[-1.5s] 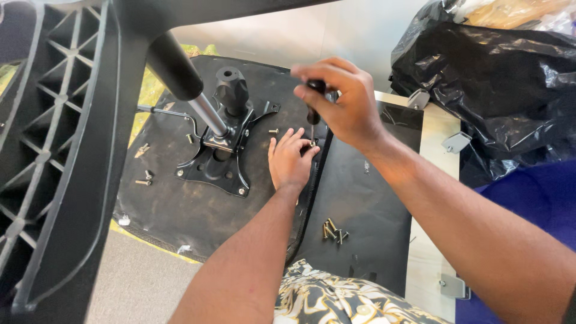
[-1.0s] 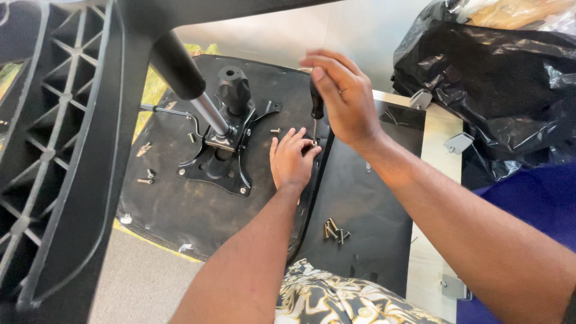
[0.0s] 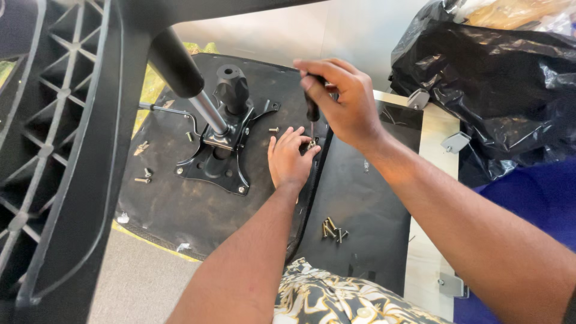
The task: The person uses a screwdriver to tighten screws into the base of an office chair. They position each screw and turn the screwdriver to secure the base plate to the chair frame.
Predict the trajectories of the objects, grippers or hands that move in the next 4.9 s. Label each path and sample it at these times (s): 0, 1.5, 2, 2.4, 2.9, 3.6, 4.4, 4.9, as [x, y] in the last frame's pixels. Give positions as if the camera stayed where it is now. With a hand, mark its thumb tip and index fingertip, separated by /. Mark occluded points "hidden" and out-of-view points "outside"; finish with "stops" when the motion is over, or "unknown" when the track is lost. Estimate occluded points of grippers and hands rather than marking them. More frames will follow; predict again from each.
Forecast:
black-handled screwdriver: [312, 106] [318, 105] [321, 111] [320, 105] [318, 106] [312, 104] [292, 155] [313, 95]
left hand: [318, 148]/[310, 144] [318, 150]/[309, 145] [318, 149]/[310, 144] [317, 148]/[309, 144] [318, 148]/[310, 143] [318, 149]/[311, 144] [316, 149]/[303, 131] [314, 148]/[307, 140]
right hand: [305, 82]/[299, 66] [319, 77]/[305, 60] [305, 86]/[305, 77] [322, 77]/[310, 74] [314, 84]/[309, 84] [326, 83]/[305, 73] [256, 214]/[252, 188] [296, 96]/[300, 68]

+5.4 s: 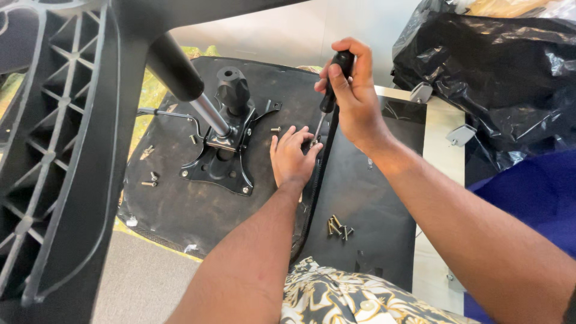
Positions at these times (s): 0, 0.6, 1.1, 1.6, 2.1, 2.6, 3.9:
black-handled screwdriver: [330, 95] [330, 101] [328, 102] [326, 104] [318, 105] stops
right hand: [333, 69]/[337, 47] [327, 78]/[333, 60] [325, 79]/[331, 60] [322, 82]/[328, 64] [318, 86]/[313, 67] [317, 82]/[309, 65] [319, 80]/[305, 72]

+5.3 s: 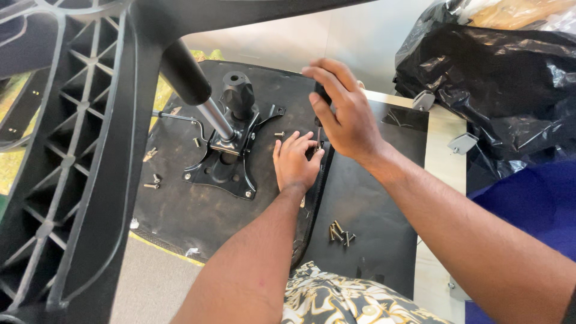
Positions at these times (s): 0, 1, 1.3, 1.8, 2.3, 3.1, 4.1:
right hand: [310, 101]/[305, 77] [318, 89]/[314, 67] [320, 90]/[315, 64] [311, 102]/[314, 84] [323, 88]/[315, 72] [319, 90]/[314, 70] [322, 92]/[318, 68]

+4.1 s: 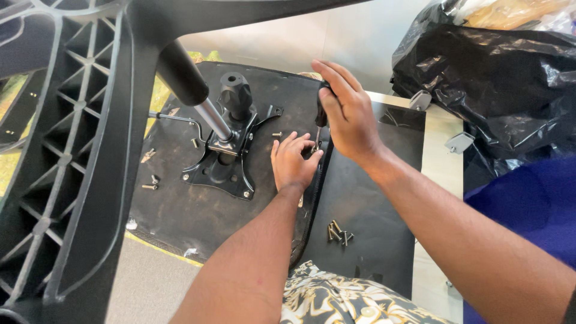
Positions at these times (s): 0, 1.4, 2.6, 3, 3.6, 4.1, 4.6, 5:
right hand: [319, 93]/[315, 69] [312, 94]/[310, 80] [306, 94]/[306, 79] [314, 93]/[307, 73] [307, 102]/[309, 78] [318, 87]/[312, 70] [316, 90]/[310, 70] [311, 99]/[307, 82]

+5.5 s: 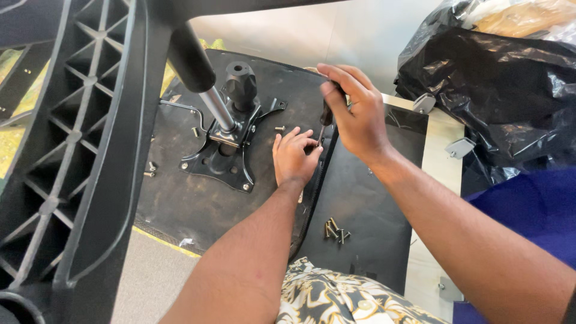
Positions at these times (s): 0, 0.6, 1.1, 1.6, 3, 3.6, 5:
small metal screw: [320, 146] [319, 145] [319, 145] [320, 145] [318, 145] [321, 146] [309, 139]
small metal screw: [280, 128] [280, 128] [280, 128] [280, 128] [280, 128] [280, 128] [293, 116]
left hand: [319, 148]/[317, 147] [319, 147]/[317, 147] [319, 148]/[316, 147] [319, 149]/[317, 147] [319, 150]/[317, 149] [320, 150]/[317, 149] [300, 118]/[298, 116]
right hand: [327, 88]/[320, 69] [319, 91]/[320, 67] [327, 81]/[320, 62] [322, 89]/[319, 73] [327, 91]/[325, 72] [324, 97]/[334, 81] [309, 101]/[316, 92]

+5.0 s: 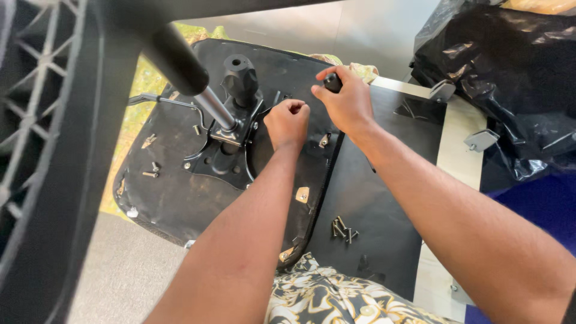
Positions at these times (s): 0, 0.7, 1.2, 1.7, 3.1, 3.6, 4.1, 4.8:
black-handled screwdriver: [335, 88] [353, 63] [329, 61] [326, 63] [324, 134] [324, 132] [320, 127] [296, 104]
small metal screw: [295, 109] [275, 99] [270, 96] hidden [272, 115] stops
left hand: [304, 106]/[302, 104] [278, 95]/[277, 93] [272, 96]/[271, 94] [268, 91]/[268, 90] [274, 117]/[269, 108] [273, 119]/[271, 108] [277, 118]/[279, 114] [275, 117]/[277, 115]
right hand: [313, 90]/[320, 79] outside outside [328, 9]/[329, 28] [282, 111]/[284, 111] [281, 115]/[280, 115] stops

